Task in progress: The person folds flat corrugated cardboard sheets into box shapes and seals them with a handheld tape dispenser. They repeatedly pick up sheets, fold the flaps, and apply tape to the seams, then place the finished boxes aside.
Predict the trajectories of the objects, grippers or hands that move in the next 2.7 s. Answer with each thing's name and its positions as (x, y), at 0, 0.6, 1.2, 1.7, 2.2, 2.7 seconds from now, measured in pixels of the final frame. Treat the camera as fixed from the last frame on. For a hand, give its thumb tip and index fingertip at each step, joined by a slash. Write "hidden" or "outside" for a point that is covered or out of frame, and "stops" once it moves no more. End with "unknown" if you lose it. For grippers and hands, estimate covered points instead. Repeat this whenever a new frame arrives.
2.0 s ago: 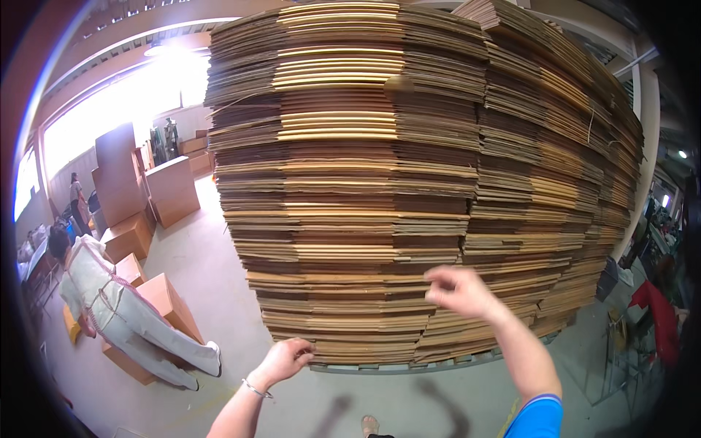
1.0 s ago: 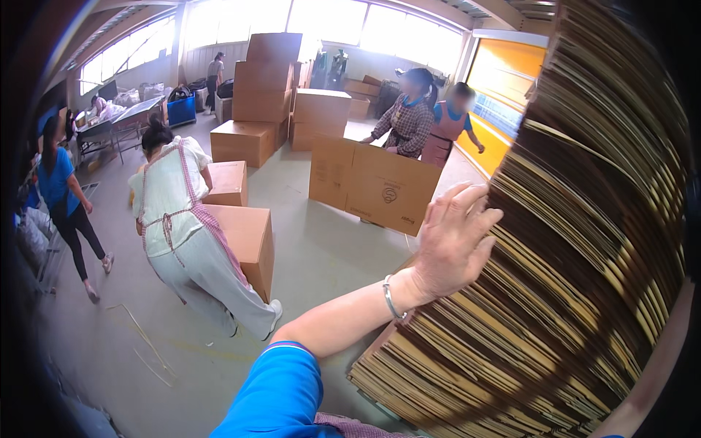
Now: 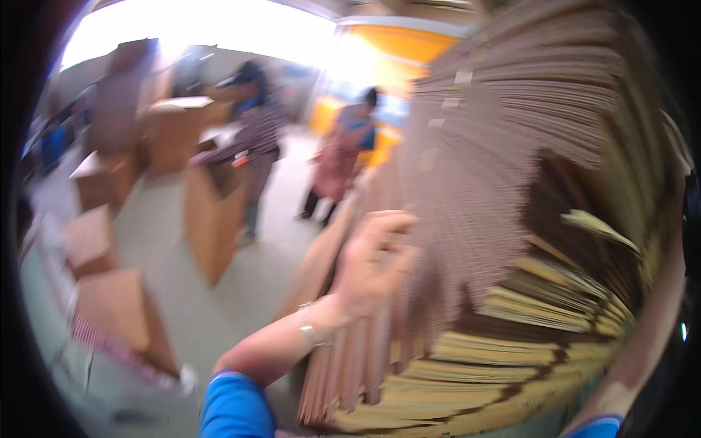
bundle of flat cardboard boxes: (537, 27) (537, 27) (591, 38) (603, 66) (625, 68) (620, 54)
left hand: (406, 249)/(412, 221) (555, 25)/outside (572, 11)/outside (590, 3)/outside unknown

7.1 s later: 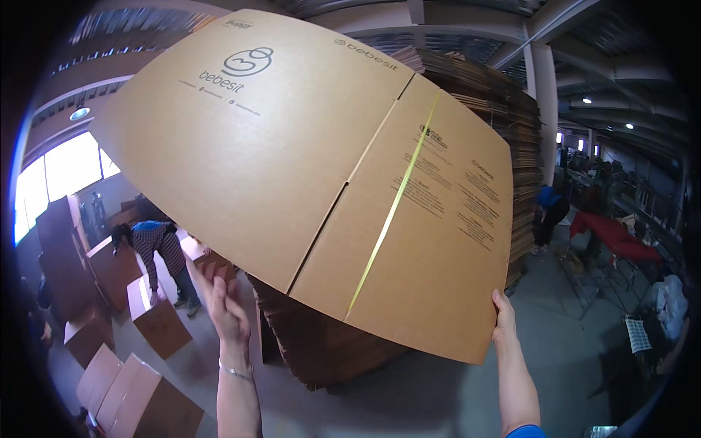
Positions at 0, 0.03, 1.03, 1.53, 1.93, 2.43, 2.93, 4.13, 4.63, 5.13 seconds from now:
bundle of flat cardboard boxes: (323, 181) (321, 181) (301, 212) (305, 216) (310, 229) (402, 338) (410, 372) (419, 368) (428, 348) (406, 354)
yellow plastic strap: (394, 208) (392, 206) (408, 284) (405, 297) (359, 336) (387, 333) (350, 369) (388, 348) hidden hidden
left hand: (217, 278)/(202, 261) (218, 272)/(210, 255) (234, 313)/(235, 301) (230, 292)/(226, 281) (260, 295)/(226, 271) (362, 378)/(344, 352) (401, 369)/(396, 348) (429, 347)/(421, 333) (382, 364)/(371, 362) (401, 396)/(396, 397)
right hand: (494, 291)/(488, 285) (494, 293)/(489, 287) (450, 377)/(449, 371) (431, 390)/(426, 389) (397, 274)/(422, 249) (426, 311)/(437, 309) (450, 339)/(436, 315) (477, 316)/(465, 304) (460, 332)/(455, 326) (578, 432)/(593, 426)

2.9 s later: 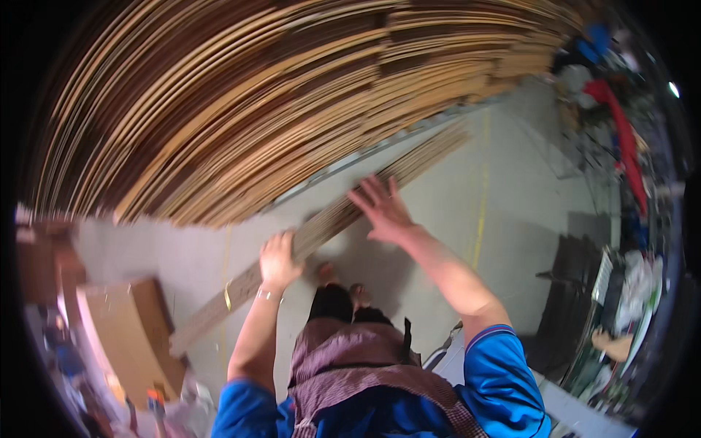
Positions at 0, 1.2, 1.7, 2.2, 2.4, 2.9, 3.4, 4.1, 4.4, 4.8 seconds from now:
bundle of flat cardboard boxes: (323, 230) (337, 219) (356, 179) (327, 186) stops
orange and blue tape dispenser: (525, 403) (525, 403) (525, 403) (525, 403) (525, 403) (523, 385) (479, 316) (373, 260) (379, 256) (376, 237)
yellow plastic strap: (228, 296) (277, 243) hidden hidden hidden hidden hidden (276, 214) (270, 198) (272, 199)
left hand: (299, 264)/(291, 234) (336, 240)/(324, 220) (285, 228)/(272, 221) (313, 259)/(309, 254) (335, 267)/(334, 257) (376, 336)/(371, 327) (458, 340)/(457, 324) (305, 245)/(308, 243) (282, 209)/(282, 214) (283, 212)/(283, 214)
right hand: (371, 228)/(354, 188) (424, 178)/(412, 154) (394, 197)/(389, 183) (475, 374)/(489, 376) (506, 403)/(519, 409) (510, 397)/(521, 395) (472, 341)/(472, 326) (378, 272)/(375, 261) (382, 266)/(380, 256) (380, 249)/(379, 240)

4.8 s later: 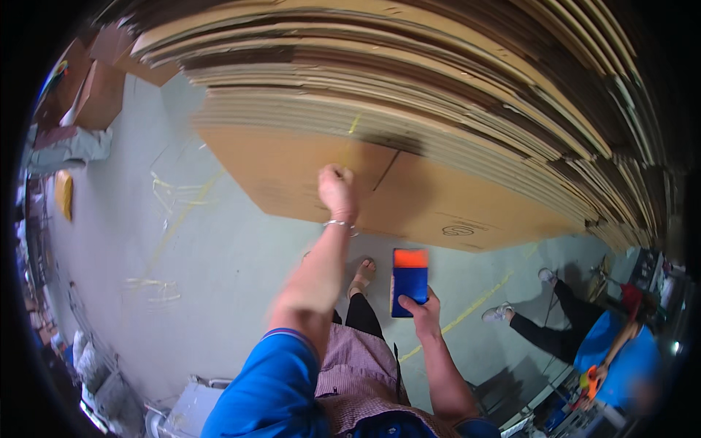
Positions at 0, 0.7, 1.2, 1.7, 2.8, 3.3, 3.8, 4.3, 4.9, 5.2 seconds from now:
cardboard box: hidden hidden hidden hidden hidden (467, 246) (480, 278) (479, 283) (415, 279) (402, 286)
orange and blue tape dispenser: (409, 283) (377, 247) (360, 235) (356, 283) (435, 373) (515, 354) (559, 285) (572, 271) (547, 270) (543, 276)
yellow plastic strap: (348, 148) (348, 174) (395, 153) (385, 140) (440, 152) stops
left hand: (345, 169)/(342, 171) (354, 172)/(350, 182) (385, 181)/(386, 179) (360, 157)/(362, 160) (386, 170)/(415, 138) (406, 191)/(390, 183) (425, 252)/(421, 248) (423, 265)/(416, 256) (418, 297)/(416, 269) (390, 298)/(387, 287)
right hand: (401, 297)/(407, 287) (368, 252)/(372, 254) (348, 228)/(350, 225) (349, 281)/(354, 275) (416, 373)/(416, 354) (494, 360)/(497, 340) (537, 300)/(559, 284) (548, 288)/(565, 280) (538, 289)/(546, 278) (531, 297)/(541, 283)

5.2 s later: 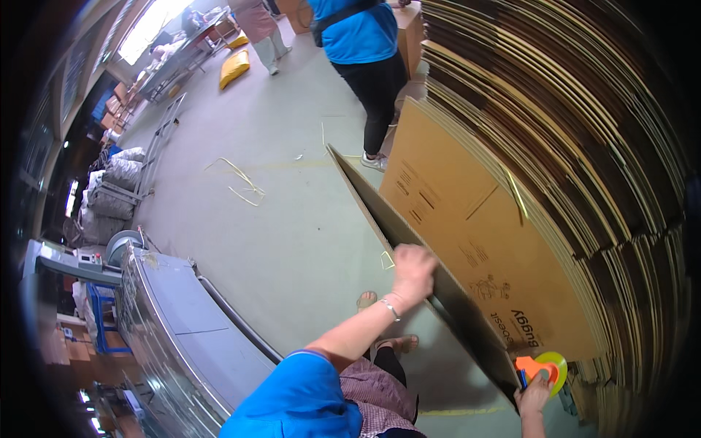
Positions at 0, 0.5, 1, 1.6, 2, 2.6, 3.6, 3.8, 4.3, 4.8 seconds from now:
cardboard box: (433, 285) (390, 290) (292, 268) (286, 262) (305, 285) (294, 275) (283, 252) (282, 266) stops
orange and blue tape dispenser: (541, 372) (516, 395) (420, 250) (318, 210) (338, 254) (335, 252) (256, 155) (263, 186) (274, 221) (255, 264)
left hand: (423, 271)/(429, 254) (305, 236)/(304, 225) (192, 262)/(192, 250) (224, 271)/(217, 263) (240, 278)/(242, 267) (232, 338)/(234, 326) (259, 273)/(251, 263) (253, 276)/(246, 268) (253, 268)/(239, 257) (238, 266)/(239, 263)
right hand: (519, 391)/(536, 379) (483, 407)/(514, 390) (400, 264)/(420, 258) (307, 227)/(318, 214) (337, 262)/(337, 258) (334, 263)/(336, 258) (258, 169)/(260, 156) (265, 209)/(264, 193) (275, 238)/(278, 223) (254, 265)/(259, 260)

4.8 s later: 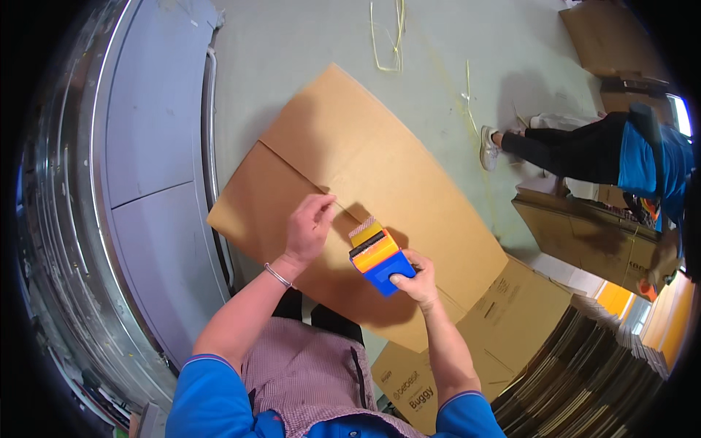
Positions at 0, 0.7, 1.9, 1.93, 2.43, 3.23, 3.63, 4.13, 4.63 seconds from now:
cardboard box: (356, 208) (356, 208) (356, 208) (356, 208) (388, 219) (413, 251) (447, 273) (449, 281) (468, 300)
orange and blue tape dispenser: (381, 260) (343, 228) (319, 198) (318, 198) (317, 186) (455, 305) (482, 329) (444, 305) (444, 356)
left hand: (339, 209)/(340, 196) (279, 155)/(279, 160) (259, 130)/(252, 135) (269, 137)/(261, 141) (285, 134)/(274, 125) (398, 241)/(414, 214) (418, 245)/(434, 219) (421, 248)/(439, 224) (468, 326)/(465, 318)
right hand: (388, 278)/(390, 259) (348, 243)/(364, 229) (316, 202)/(343, 200) (315, 202)/(342, 200) (302, 185)/(333, 187) (450, 306)/(458, 304) (480, 335)/(483, 330) (434, 306)/(434, 306) (438, 367)/(444, 358)

